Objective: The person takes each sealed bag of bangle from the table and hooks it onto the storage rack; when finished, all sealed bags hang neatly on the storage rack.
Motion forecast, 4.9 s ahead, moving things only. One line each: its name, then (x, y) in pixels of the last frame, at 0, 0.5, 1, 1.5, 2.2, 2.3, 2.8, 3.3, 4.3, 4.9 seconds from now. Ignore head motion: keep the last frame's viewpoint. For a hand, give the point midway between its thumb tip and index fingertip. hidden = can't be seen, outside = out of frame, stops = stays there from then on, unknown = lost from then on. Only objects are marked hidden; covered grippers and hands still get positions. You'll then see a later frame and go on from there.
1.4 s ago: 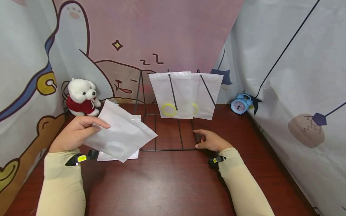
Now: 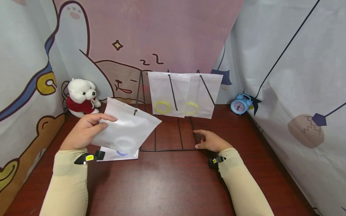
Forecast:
sealed bag with white bangle: (125, 127) (129, 119) (135, 117) (139, 117) (139, 116) (138, 115) (138, 111) (136, 104) (136, 99) (139, 96)
left hand: (115, 122) (119, 116) (124, 118) (132, 128) (133, 127) (133, 126) (133, 123) (130, 119) (127, 116) (116, 124)

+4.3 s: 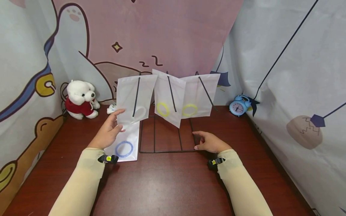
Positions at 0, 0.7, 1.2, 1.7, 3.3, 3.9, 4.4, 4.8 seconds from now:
sealed bag with blue bangle: (122, 140) (122, 140) (122, 140) (121, 140) (111, 126) (97, 116) (86, 111) (82, 112)
left hand: (126, 118) (116, 125) (111, 135) (111, 137) (104, 122) (87, 115) (77, 113) (74, 113)

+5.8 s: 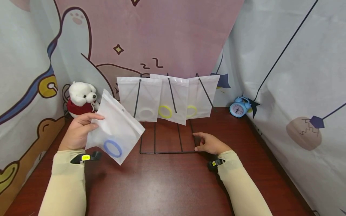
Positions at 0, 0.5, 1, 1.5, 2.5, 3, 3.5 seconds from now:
sealed bag with blue bangle: (114, 128) (119, 131) (124, 130) (128, 121) (137, 116) stops
left hand: (105, 120) (111, 122) (113, 121) (117, 116) (124, 122) (130, 130) (131, 127)

